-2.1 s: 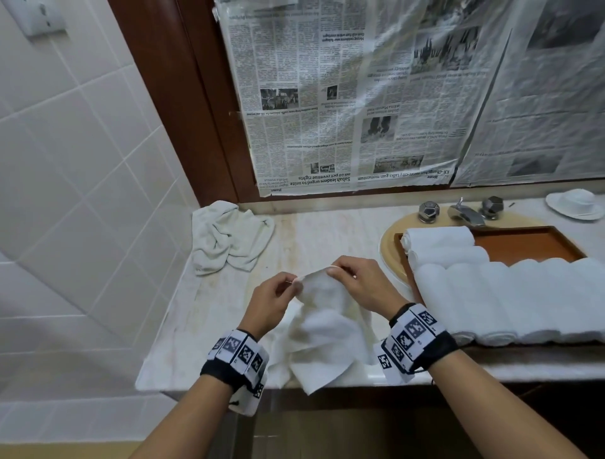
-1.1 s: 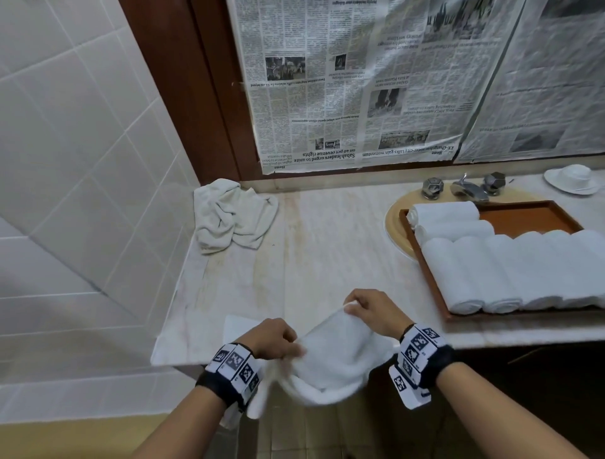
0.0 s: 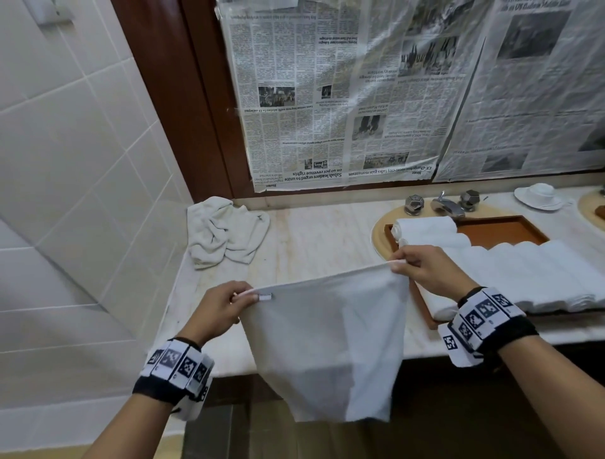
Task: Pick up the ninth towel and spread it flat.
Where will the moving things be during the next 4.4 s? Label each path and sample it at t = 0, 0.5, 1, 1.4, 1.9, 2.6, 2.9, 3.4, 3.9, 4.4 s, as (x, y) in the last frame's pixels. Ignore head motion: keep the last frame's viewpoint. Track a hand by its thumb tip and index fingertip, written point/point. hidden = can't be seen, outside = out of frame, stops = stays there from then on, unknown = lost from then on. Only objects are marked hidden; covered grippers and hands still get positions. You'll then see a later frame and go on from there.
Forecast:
white hand towel: (328, 341) (320, 313) (316, 299) (316, 288) (317, 273) (316, 267) (315, 267) (318, 269) (318, 283) (317, 284)
left hand: (257, 295)/(257, 301) (246, 238)/(247, 241) (251, 234)/(251, 238) (257, 230)/(258, 233) (266, 219)/(267, 221) (271, 219)/(264, 214) (304, 226)/(303, 218) (295, 233)/(288, 228) (282, 253)/(273, 244) (282, 278)/(275, 266)
right hand: (393, 268)/(391, 267) (393, 232)/(395, 238) (370, 225)/(370, 229) (359, 220)/(360, 223) (352, 214)/(352, 216) (343, 215)/(348, 209) (309, 229)/(310, 220) (332, 231)/(336, 224) (341, 245)/(347, 236) (347, 267)/(350, 255)

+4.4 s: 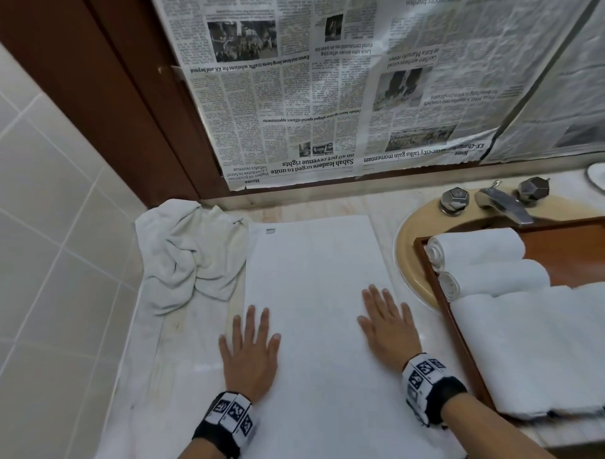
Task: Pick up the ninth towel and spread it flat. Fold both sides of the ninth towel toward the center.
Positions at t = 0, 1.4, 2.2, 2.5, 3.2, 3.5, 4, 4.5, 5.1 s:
white hand towel: (323, 341) (334, 305) (330, 309) (285, 310) (284, 320) (284, 322) (292, 318) (291, 316) (301, 322)
left hand: (274, 337)/(264, 310) (366, 235)/(372, 237) (348, 224)/(354, 220) (269, 236)/(275, 231) (252, 249)/(251, 249) (248, 252)/(249, 244) (255, 250)/(245, 236) (262, 267)/(257, 249) (281, 288)/(271, 268)
right hand: (366, 317)/(369, 289) (387, 284)/(389, 288) (379, 277)/(382, 279) (286, 275)/(289, 277) (260, 304)/(264, 304) (278, 291)/(278, 291) (302, 249)/(305, 231) (307, 269)/(310, 250) (319, 292)/(321, 272)

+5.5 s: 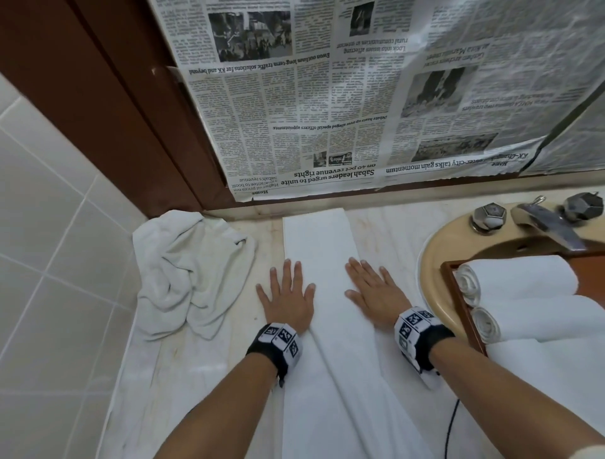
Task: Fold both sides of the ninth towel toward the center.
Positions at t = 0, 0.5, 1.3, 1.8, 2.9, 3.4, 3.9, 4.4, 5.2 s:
white hand towel: (336, 343) (337, 359) (326, 382) (324, 375) (322, 361) (322, 346) (322, 350) (319, 358) (325, 355)
left hand: (309, 283)/(296, 263) (302, 311)/(309, 300) (288, 320)/(294, 318) (276, 321)/(283, 321) (303, 298)/(303, 279) (281, 291)/(272, 270) (285, 307)/(280, 284) (289, 360)/(286, 334) (296, 327)/(289, 299)
right hand: (352, 289)/(349, 263) (352, 331)/(355, 317) (310, 362)/(315, 363) (282, 389)/(288, 376) (321, 306)/(321, 289) (347, 291)/(352, 266) (343, 307)/(348, 281) (344, 347)/(348, 319) (339, 332)/(344, 297)

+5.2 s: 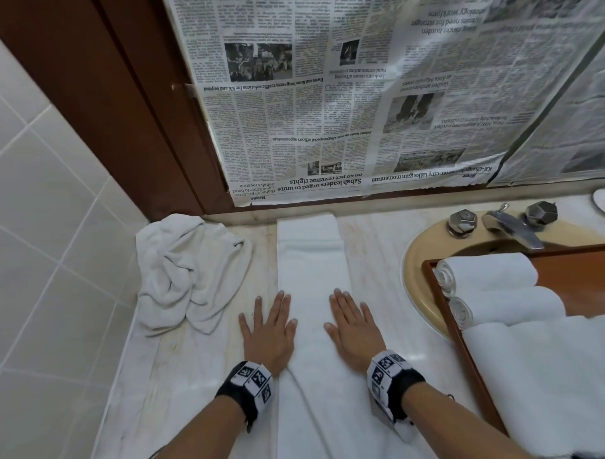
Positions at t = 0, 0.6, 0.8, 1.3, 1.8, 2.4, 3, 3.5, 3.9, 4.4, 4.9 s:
white hand towel: (319, 345) (326, 339) (327, 336) (333, 347) (328, 361) (323, 368) (319, 370) (319, 370) (321, 369) (322, 366) (324, 363)
left hand: (291, 319)/(285, 295) (293, 280)/(285, 260) (293, 273)/(285, 254) (294, 287)/(285, 268) (303, 322)/(310, 312) (280, 343)/(289, 336) (286, 364)/(284, 339) (303, 402)/(287, 347) (308, 388)/(290, 339) (300, 339)/(288, 310) (300, 343)/(286, 315)
right hand: (332, 322)/(335, 293) (326, 282)/(331, 260) (325, 275)/(330, 253) (332, 281)/(342, 261) (342, 349)/(347, 345) (308, 389)/(317, 390) (292, 428)/(299, 429) (314, 374)/(314, 346) (328, 351)/(334, 316) (335, 334)/(344, 305) (340, 338)/(351, 307)

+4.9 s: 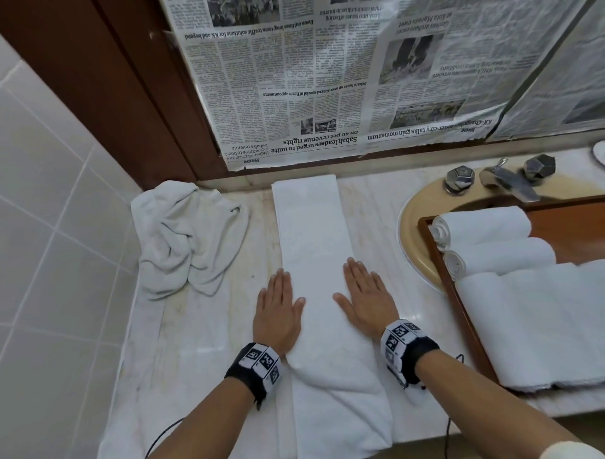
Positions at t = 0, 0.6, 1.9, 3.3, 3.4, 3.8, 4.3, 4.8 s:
white hand towel: (323, 317) (326, 321) (329, 330) (327, 302) (328, 305) (329, 314) (332, 318) (331, 311)
left hand: (299, 300)/(285, 275) (294, 307)/(279, 283) (315, 373)/(299, 338) (318, 332)/(322, 331) (317, 335)/(320, 336) (308, 368)/(309, 372) (301, 410)/(317, 410) (333, 393)/(325, 354)
right hand: (338, 294)/(348, 265) (349, 301)/(360, 277) (369, 372)/(361, 336) (361, 368)/(375, 359) (359, 383)/(376, 373) (377, 387)/(379, 383) (395, 429)/(390, 415) (351, 400)/(349, 365)

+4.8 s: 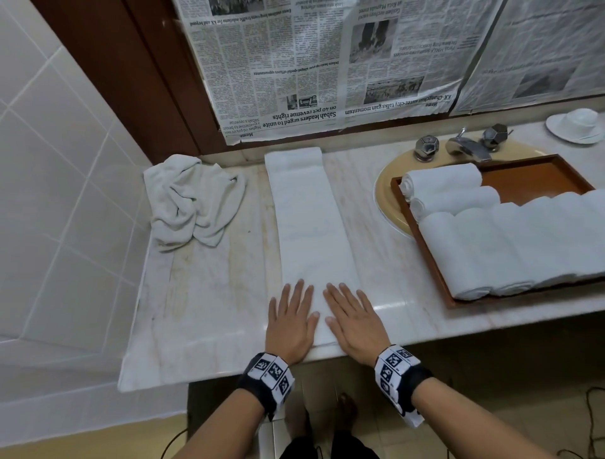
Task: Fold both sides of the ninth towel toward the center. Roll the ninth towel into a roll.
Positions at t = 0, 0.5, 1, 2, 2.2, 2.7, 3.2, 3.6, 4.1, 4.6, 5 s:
left hand: (316, 310)/(309, 285) (317, 304)/(307, 280) (313, 298)/(304, 274) (304, 280)/(295, 258) (290, 281)/(281, 261) (303, 323)/(294, 300) (321, 356)/(318, 336) (310, 347)/(312, 334) (302, 322)/(299, 310) (314, 329)/(309, 313) (304, 309)/(303, 306)
right hand: (331, 317)/(330, 295) (325, 301)/(328, 282) (330, 298)/(334, 282) (339, 276)/(338, 255) (351, 276)/(354, 256) (359, 313)/(362, 290) (363, 343)/(358, 329) (359, 327)/(360, 323) (361, 307)/(363, 304) (370, 342)/(365, 325) (357, 298)/(356, 291)

